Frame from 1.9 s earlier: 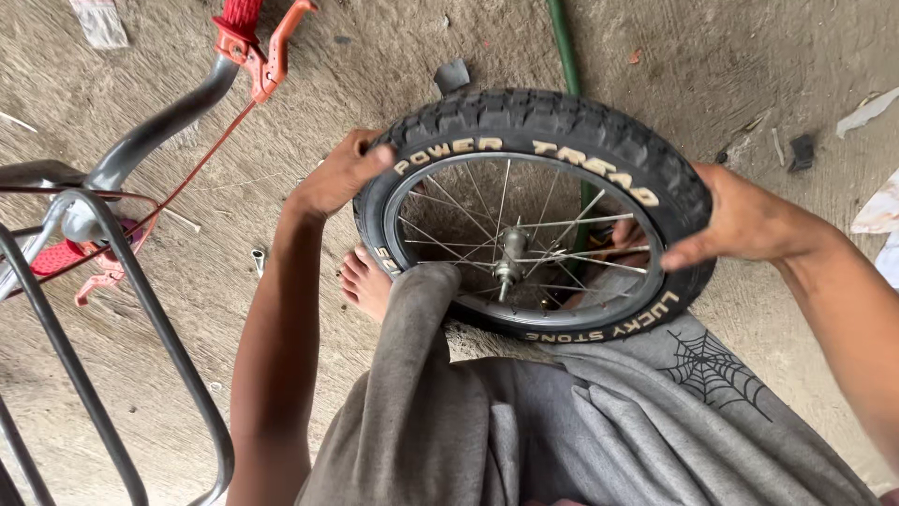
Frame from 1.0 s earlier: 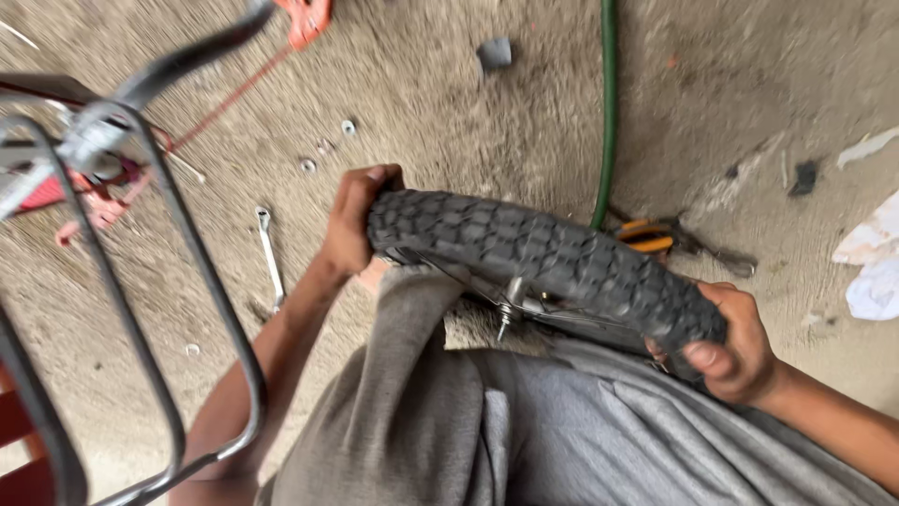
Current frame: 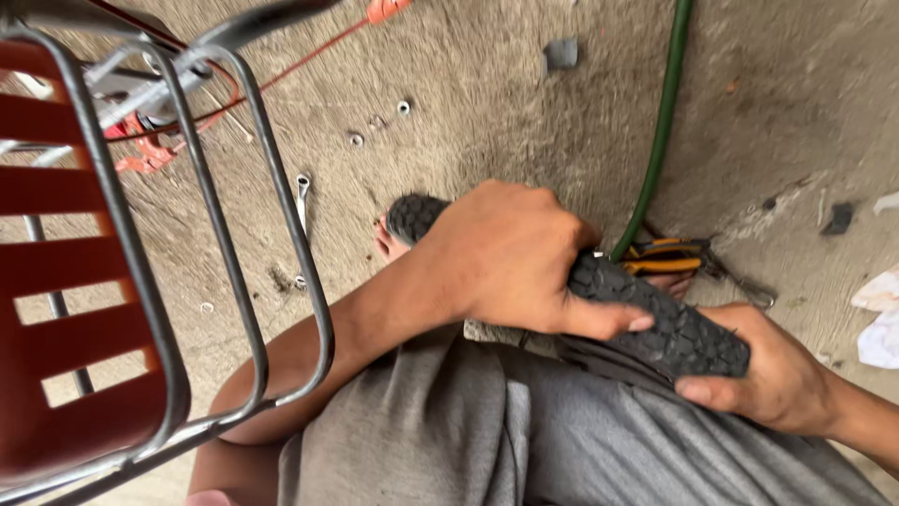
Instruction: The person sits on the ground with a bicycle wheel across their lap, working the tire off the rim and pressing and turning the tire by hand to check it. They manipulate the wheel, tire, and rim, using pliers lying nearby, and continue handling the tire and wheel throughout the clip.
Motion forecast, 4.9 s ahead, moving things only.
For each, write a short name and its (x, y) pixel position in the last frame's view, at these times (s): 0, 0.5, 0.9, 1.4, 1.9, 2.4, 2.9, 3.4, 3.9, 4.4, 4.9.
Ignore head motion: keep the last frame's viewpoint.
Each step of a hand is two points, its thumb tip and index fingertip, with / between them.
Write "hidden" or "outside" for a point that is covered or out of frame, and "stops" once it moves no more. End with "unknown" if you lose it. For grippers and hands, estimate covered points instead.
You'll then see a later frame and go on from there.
small bicycle wheel with black tire: (590, 288) (589, 270) (583, 271) (582, 267) (600, 221) (568, 198) stops
left hand: (628, 337)/(536, 281) (610, 195)/(549, 194) (503, 149)/(475, 193) (508, 147)/(500, 167) (466, 200)/(436, 181) (466, 159)/(423, 124) (456, 181)/(412, 166) (470, 171)/(427, 100) (464, 184)/(404, 132) (457, 209)/(406, 172) (463, 173)/(413, 135)
right hand: (685, 389)/(676, 358) (759, 288)/(670, 287) (773, 311)/(686, 300) (794, 306)/(692, 286) (829, 140)/(728, 202) (664, 181)/(757, 128) (657, 164)/(726, 118) (655, 163)/(725, 100) (667, 178)/(731, 111) (669, 153)/(735, 83) (670, 188)/(731, 131)

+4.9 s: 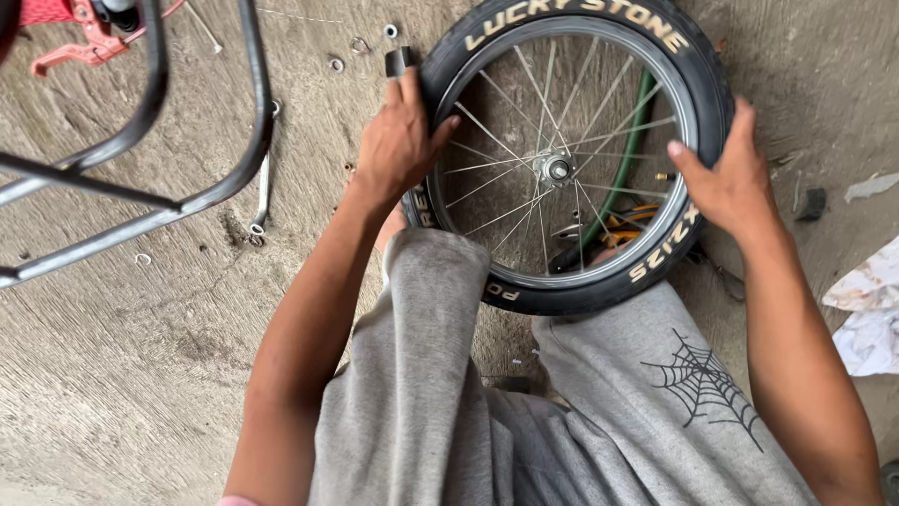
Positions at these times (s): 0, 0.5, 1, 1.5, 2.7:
small bicycle wheel with black tire: (559, 155) (558, 159) (515, 152) (483, 162) (484, 208)
green air hose: (634, 141) (634, 141) (634, 141) (634, 141) (754, 140)
left hand: (455, 118)/(405, 70) (437, 146)/(400, 113) (390, 170)/(367, 128) (364, 269)/(303, 215) (485, 368)/(427, 200)
right hand: (672, 150)/(736, 92) (700, 130)/(707, 108) (647, 234)/(658, 214) (599, 259)/(565, 234) (569, 214)/(563, 174)

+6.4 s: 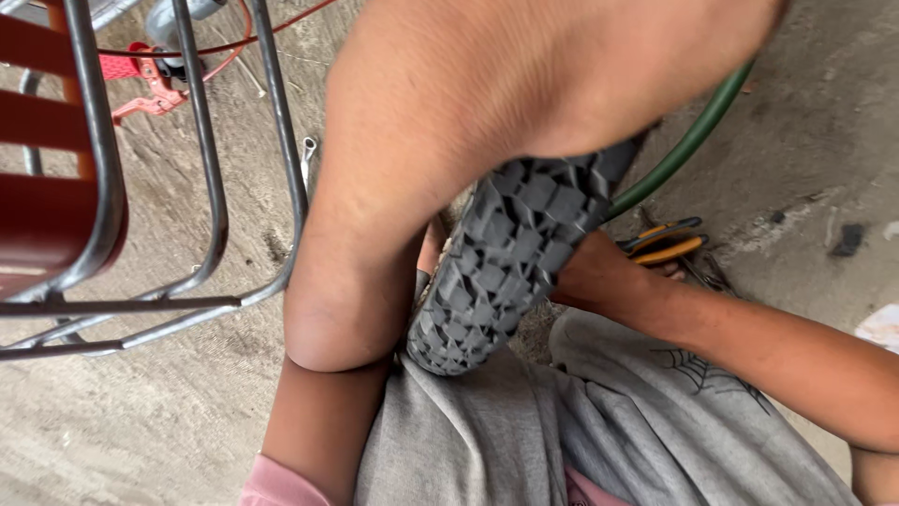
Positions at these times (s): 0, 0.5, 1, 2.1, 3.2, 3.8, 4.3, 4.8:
small bicycle wheel with black tire: hidden hidden (554, 202) (472, 117) (434, 89) (666, 153) (625, 186) (607, 194)
green air hose: (691, 143) (713, 132) (711, 139) (741, 123) (654, 157) stops
right hand: (519, 258)/(508, 243) (542, 250)/(529, 241) (543, 286)/(517, 273) (549, 298)/(504, 272) (536, 22)/outside (812, 215)/(805, 181) (872, 280)/(757, 230) (717, 387)/(701, 300)

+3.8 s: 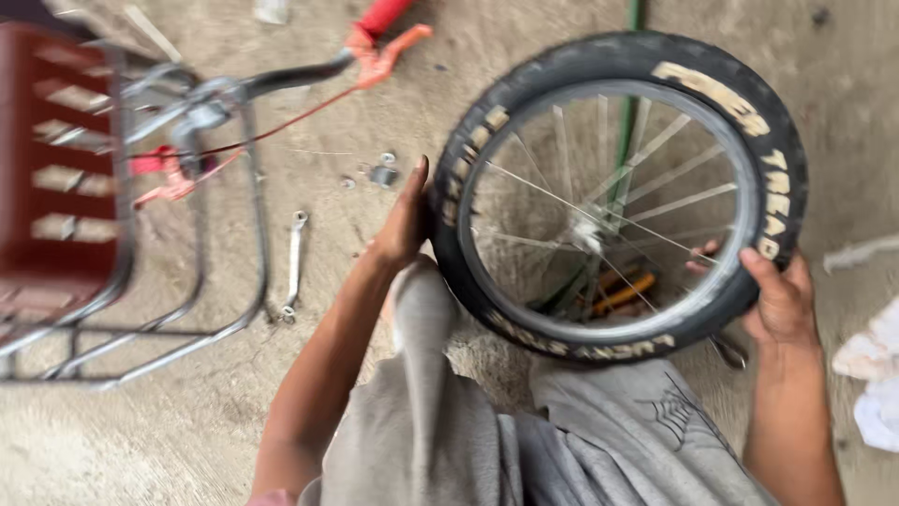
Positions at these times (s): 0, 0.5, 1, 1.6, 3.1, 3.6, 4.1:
small bicycle wheel with black tire: (607, 208) (575, 238) (549, 244) (551, 251) (549, 238) (477, 234) (468, 248)
left hand: (423, 165)/(461, 181) (426, 185)/(428, 184) (690, 475)/(609, 284) (668, 378)/(628, 293) (511, 451)/(551, 368) (434, 467)/(447, 352) (484, 428)/(457, 370)
right hand: (743, 254)/(734, 225) (789, 305)/(690, 269) (673, 419)/(656, 337) (684, 398)/(678, 369) (794, 315)/(793, 274) (563, 459)/(526, 345) (497, 456)/(507, 369)

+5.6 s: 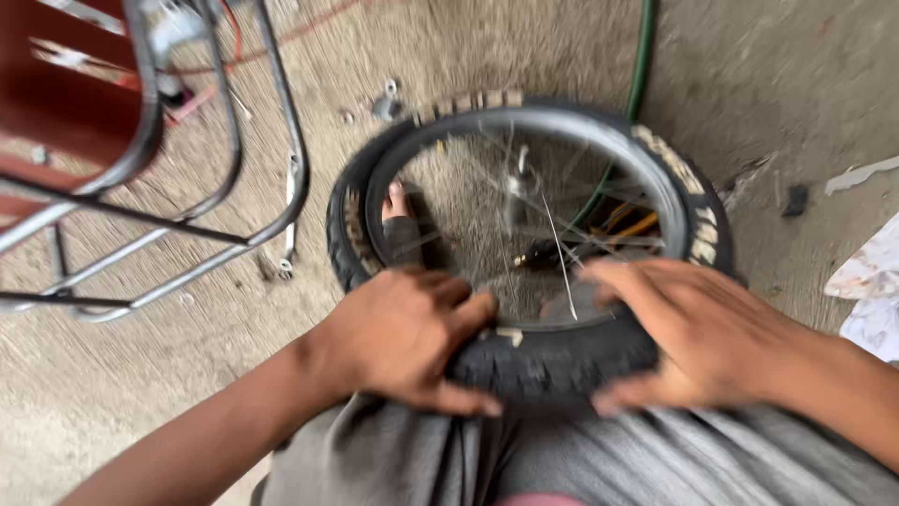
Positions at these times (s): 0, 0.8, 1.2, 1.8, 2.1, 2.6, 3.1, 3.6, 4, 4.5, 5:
small bicycle wheel with black tire: (523, 225) (521, 247) (519, 240) (524, 244) (522, 256) (527, 264) (520, 262) (526, 248) (530, 218) (523, 235) (544, 232)
left hand: (487, 405)/(467, 311) (468, 468)/(461, 380) (400, 353)/(410, 273) (391, 342)/(379, 282) (377, 168)/(356, 158) (395, 190)/(399, 206) (392, 183)/(396, 208) (365, 214)/(377, 237) (485, 246)/(453, 191) (619, 452)/(572, 367) (626, 400)/(574, 305)
right hand: (600, 396)/(582, 274) (637, 464)/(642, 367) (680, 344)/(660, 274) (674, 312)/(645, 294) (686, 224)/(661, 226) (651, 240)/(639, 242) (687, 200)/(642, 224) (713, 245)/(666, 259) (689, 296)/(669, 258) (619, 407)/(609, 345) (603, 331)/(606, 313)

